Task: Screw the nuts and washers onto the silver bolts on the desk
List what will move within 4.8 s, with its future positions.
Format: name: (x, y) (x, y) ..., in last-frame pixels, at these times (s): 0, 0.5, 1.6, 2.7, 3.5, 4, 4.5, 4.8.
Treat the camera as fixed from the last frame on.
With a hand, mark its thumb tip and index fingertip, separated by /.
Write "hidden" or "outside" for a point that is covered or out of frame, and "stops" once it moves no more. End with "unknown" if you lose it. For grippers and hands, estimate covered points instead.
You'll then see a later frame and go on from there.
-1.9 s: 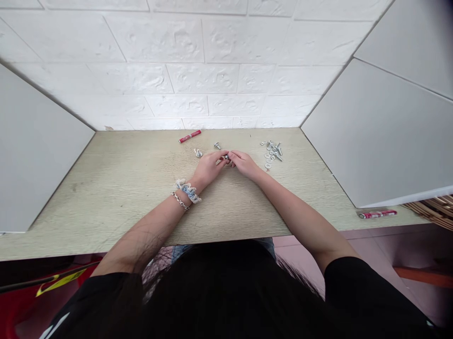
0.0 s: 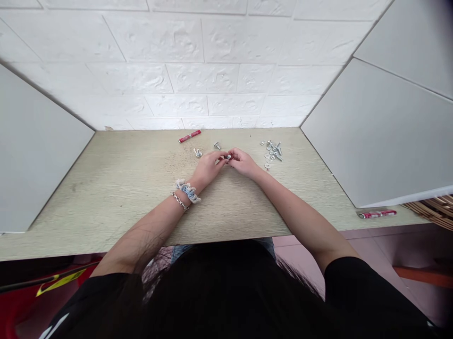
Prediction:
left hand: (226, 161)/(230, 156) (226, 159)/(230, 154) (225, 157)/(218, 164) (227, 156)/(223, 171) stops
right hand: (227, 161)/(226, 159) (225, 162)/(223, 159) (225, 160)/(220, 160) (226, 159)/(222, 157) (228, 158)/(222, 158) (226, 153)/(228, 162) stops

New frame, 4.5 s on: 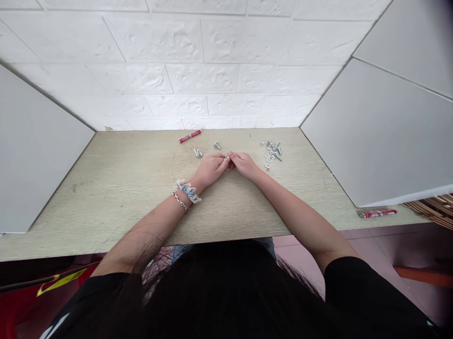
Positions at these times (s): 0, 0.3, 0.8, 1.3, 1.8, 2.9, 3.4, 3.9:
right hand: (226, 151)/(229, 166) (226, 154)/(228, 165) (227, 158)/(229, 164) stops

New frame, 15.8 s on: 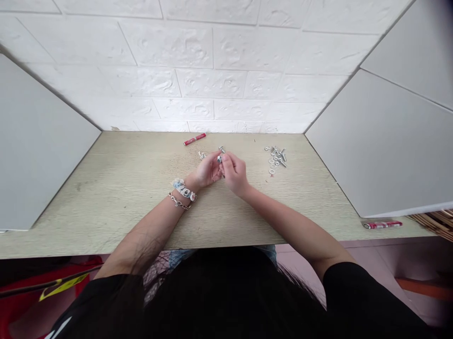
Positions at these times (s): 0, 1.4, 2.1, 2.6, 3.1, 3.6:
right hand: (222, 154)/(219, 168) (227, 153)/(227, 163) (229, 157)/(229, 157) (227, 150)/(225, 164) (227, 153)/(228, 159) (228, 158)/(228, 157)

